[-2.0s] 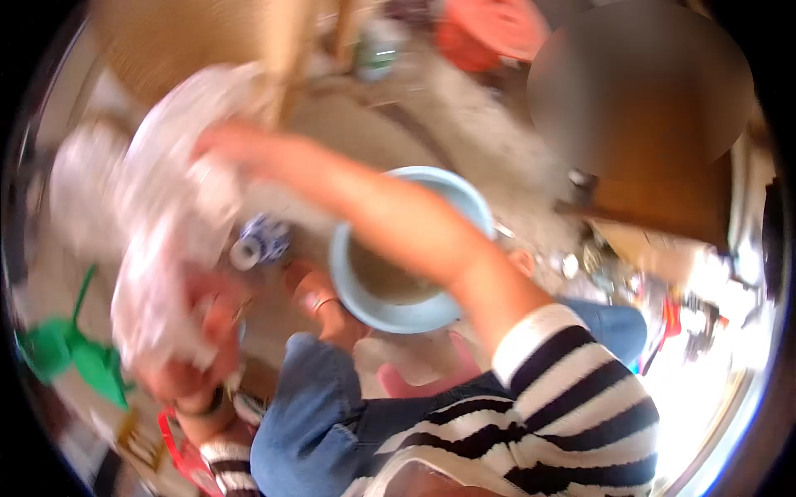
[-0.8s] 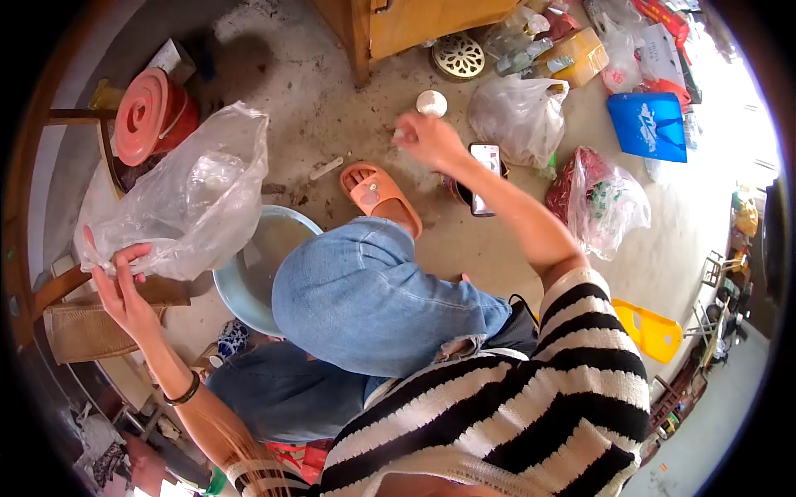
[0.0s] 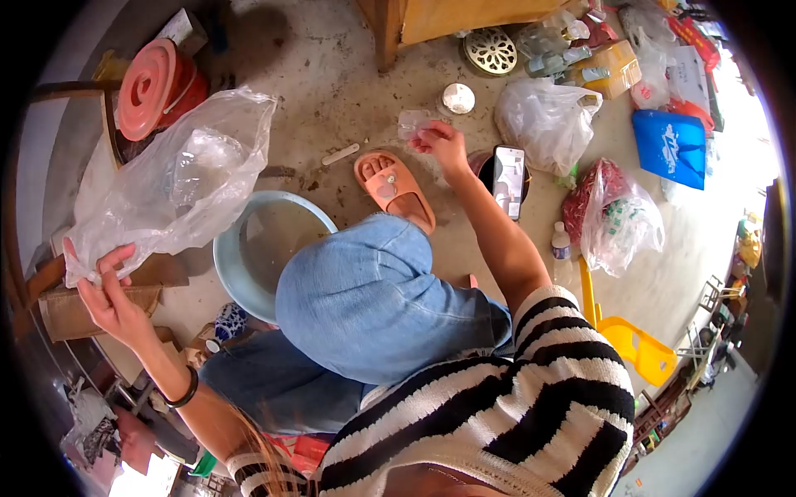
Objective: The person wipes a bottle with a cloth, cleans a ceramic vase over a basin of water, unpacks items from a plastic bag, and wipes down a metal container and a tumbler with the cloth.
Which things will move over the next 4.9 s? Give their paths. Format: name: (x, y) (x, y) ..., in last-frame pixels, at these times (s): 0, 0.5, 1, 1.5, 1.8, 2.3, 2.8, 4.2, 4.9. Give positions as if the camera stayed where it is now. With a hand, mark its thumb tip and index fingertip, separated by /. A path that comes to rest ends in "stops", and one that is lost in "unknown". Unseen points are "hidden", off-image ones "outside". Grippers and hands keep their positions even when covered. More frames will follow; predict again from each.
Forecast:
translucent plastic bag: (180, 186) (189, 221) (176, 229) (177, 254) (184, 301) (191, 323) (194, 309) (182, 368) (218, 349)
small clear plastic pouch: (414, 124) (423, 155) (374, 119) (255, 190) (147, 270) (133, 273) (154, 251) (119, 329) (123, 324)
left hand: (104, 266)/(108, 251) (110, 275)/(79, 252) (107, 280)/(74, 257) (109, 269)/(120, 231) (142, 287)/(146, 252) (129, 298)/(131, 283) (137, 285)/(137, 265) (113, 344)/(117, 311) (153, 326)/(162, 319)
right hand: (422, 131)/(417, 128) (405, 124)/(409, 126) (407, 119)/(398, 112) (294, 159)/(265, 172) (163, 241)/(139, 263) (143, 296)/(155, 239) (183, 265)/(196, 249) (135, 310)/(115, 323) (131, 340)/(148, 319)

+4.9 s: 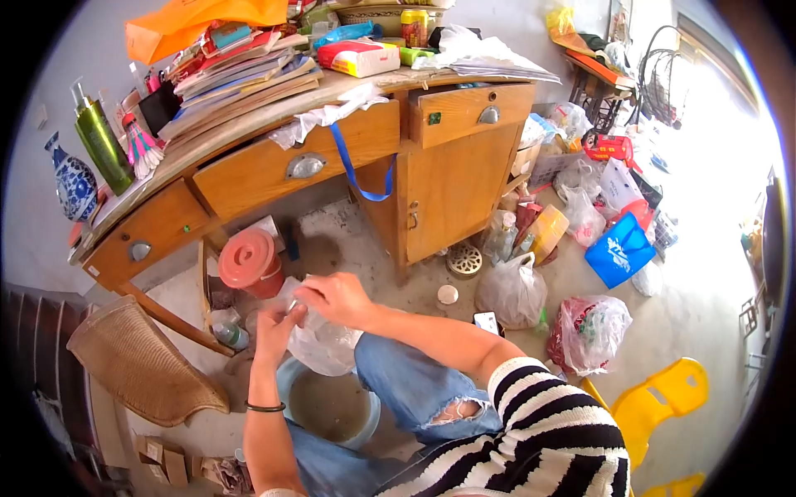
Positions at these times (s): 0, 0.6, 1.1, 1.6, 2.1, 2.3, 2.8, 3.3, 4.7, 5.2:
translucent plastic bag: (321, 335) (308, 349) (296, 335) (279, 309) (266, 321) (271, 317) (278, 324) (257, 324) (200, 379) (202, 372)
small clear plastic pouch: (290, 296) (340, 92) hidden hidden hidden hidden hidden hidden hidden hidden
flat white stick: (374, 334) (374, 334) (374, 334) (374, 334) (405, 313) (418, 305) (408, 312) (376, 331) hidden hidden
left hand: (301, 306)/(301, 311) (276, 305)/(283, 308) (245, 309)/(250, 307) (206, 313)/(216, 302) (197, 321)/(206, 314) (202, 315)/(210, 309) (203, 316)/(205, 305) (185, 313)/(180, 305) (175, 395)/(175, 393) (169, 392)/(170, 391)
right hand: (302, 293)/(310, 294) (353, 91)/(357, 90) (337, 107)/(337, 104) (386, 334)/(385, 325) (382, 326)/(381, 324) (421, 314)/(424, 310) (411, 319)/(413, 314) (386, 337)/(387, 332) (287, 279)/(287, 274) (274, 328)/(275, 328)

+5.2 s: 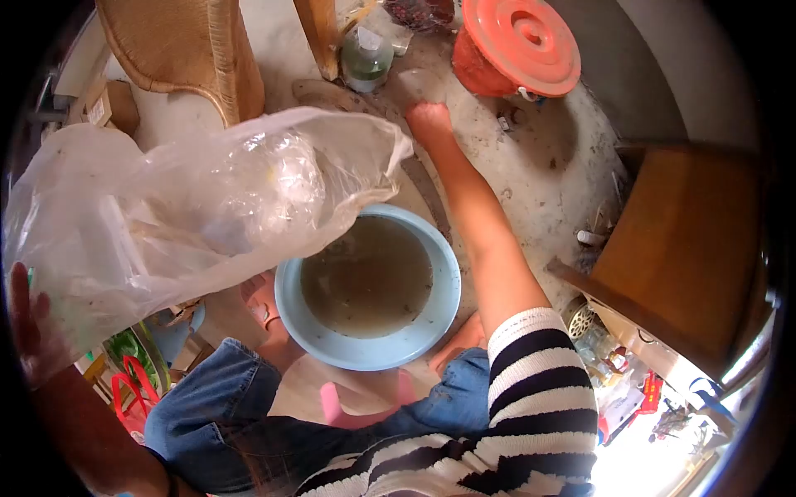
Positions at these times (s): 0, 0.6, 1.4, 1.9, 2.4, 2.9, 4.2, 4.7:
translucent plastic bag: (205, 205) (240, 445) (331, 435) (166, 370) (164, 363) outside (83, 334) (70, 426)
flat white stick: hidden hidden hidden (213, 385) (232, 377) hidden (100, 324) (122, 443)
round clear plastic lid: (408, 89) (489, 149) (413, 365) (244, 320) (270, 313) (378, 489) (120, 300) (123, 400)
small bottle of green liquid: (366, 58) (366, 58) (366, 58) (366, 58) (407, 87) (549, 277) hidden hidden
Chicago Bulls steel tumbler with lid: hidden hidden (371, 44) (371, 44) (371, 44) (371, 44) (371, 44) (422, 108)
right hand: (417, 119)/(417, 117) (556, 176)/(536, 160) (456, 259)/(461, 255) (369, 71)/(387, 42) (425, 88)/(430, 60) (561, 283)/(569, 263) (370, 63)/(383, 27) (429, 127)/(437, 122)

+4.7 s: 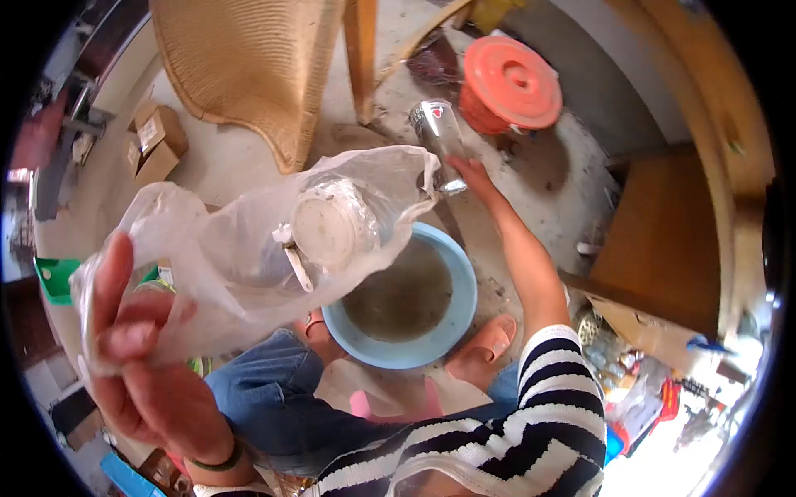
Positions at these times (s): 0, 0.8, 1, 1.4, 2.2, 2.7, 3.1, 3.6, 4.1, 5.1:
translucent plastic bag: (261, 248) (595, 331) (545, 248) (579, 293) stops
Chicago Bulls steel tumbler with lid: (440, 147) (638, 370) (653, 367) (627, 366) (605, 409) (601, 401) (598, 397) (602, 407) (605, 406) (596, 434)
left hand: (120, 350)/(135, 293) (721, 234)/(723, 199) (572, 196)/(553, 161) (579, 418)/(600, 342) (561, 408)/(590, 363) (552, 386)/(595, 370) (551, 384)/(601, 376) (551, 390)/(602, 378) (553, 397)/(602, 372) (565, 404)/(611, 389)
right hand: (446, 161)/(452, 157) (594, 411)/(648, 380) (604, 414)/(653, 376) (589, 417)/(619, 364) (595, 442)/(654, 415) (592, 435)/(624, 422) (607, 418)/(615, 418) (645, 416)/(642, 414) (650, 414)/(641, 413) (627, 450)/(628, 449)

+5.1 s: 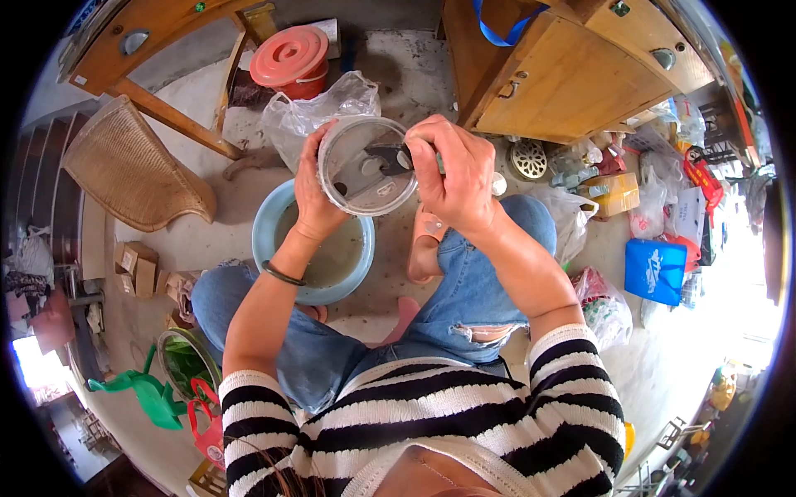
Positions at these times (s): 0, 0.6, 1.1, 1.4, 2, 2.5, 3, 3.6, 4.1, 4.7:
Chicago Bulls steel tumbler with lid: (364, 165) (367, 157) (367, 158) (361, 169) (364, 163) (363, 163) (360, 155) (362, 148) (365, 173) (372, 168)
left hand: (375, 184)/(327, 127) (374, 179)/(327, 126) (373, 178)/(324, 126) (369, 181)/(324, 132) (363, 172)/(321, 131) (358, 166)/(321, 129) (366, 169)/(321, 128) (366, 170)/(322, 128) (373, 187)/(344, 139) (374, 183)/(341, 130)
right hand: (403, 142)/(418, 142) (384, 164)/(404, 145) (422, 120)/(423, 120) (406, 139)/(412, 133) (363, 217)/(371, 188) (360, 223)/(357, 196) (366, 212)/(386, 134) (368, 185)/(391, 130) (403, 148)/(406, 144) (415, 134)/(406, 131)

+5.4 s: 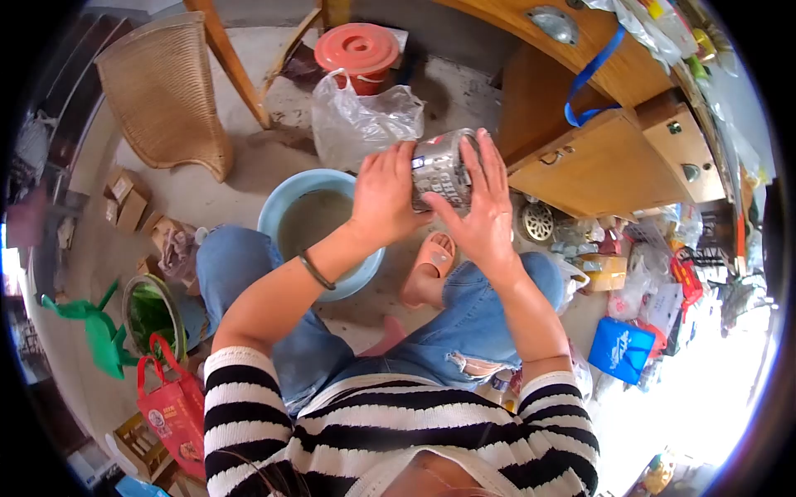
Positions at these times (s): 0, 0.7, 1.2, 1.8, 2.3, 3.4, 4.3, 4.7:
Chicago Bulls steel tumbler with lid: (429, 174) (421, 175) (428, 180) (419, 165) (406, 151) (265, 239) (260, 222) (314, 219)
left hand: (430, 208)/(413, 142) (421, 214)/(402, 152) (435, 223)/(401, 174) (400, 131)/(429, 143) (400, 137)/(409, 137) (233, 233)/(267, 222) (249, 217)/(257, 206) (310, 212)/(309, 197)
right hand: (429, 197)/(466, 140) (432, 186)/(468, 140) (456, 168)/(472, 141) (448, 170)/(452, 150) (424, 180)/(422, 170) (302, 210)/(303, 198) (229, 153)/(251, 135) (306, 154)/(320, 155)

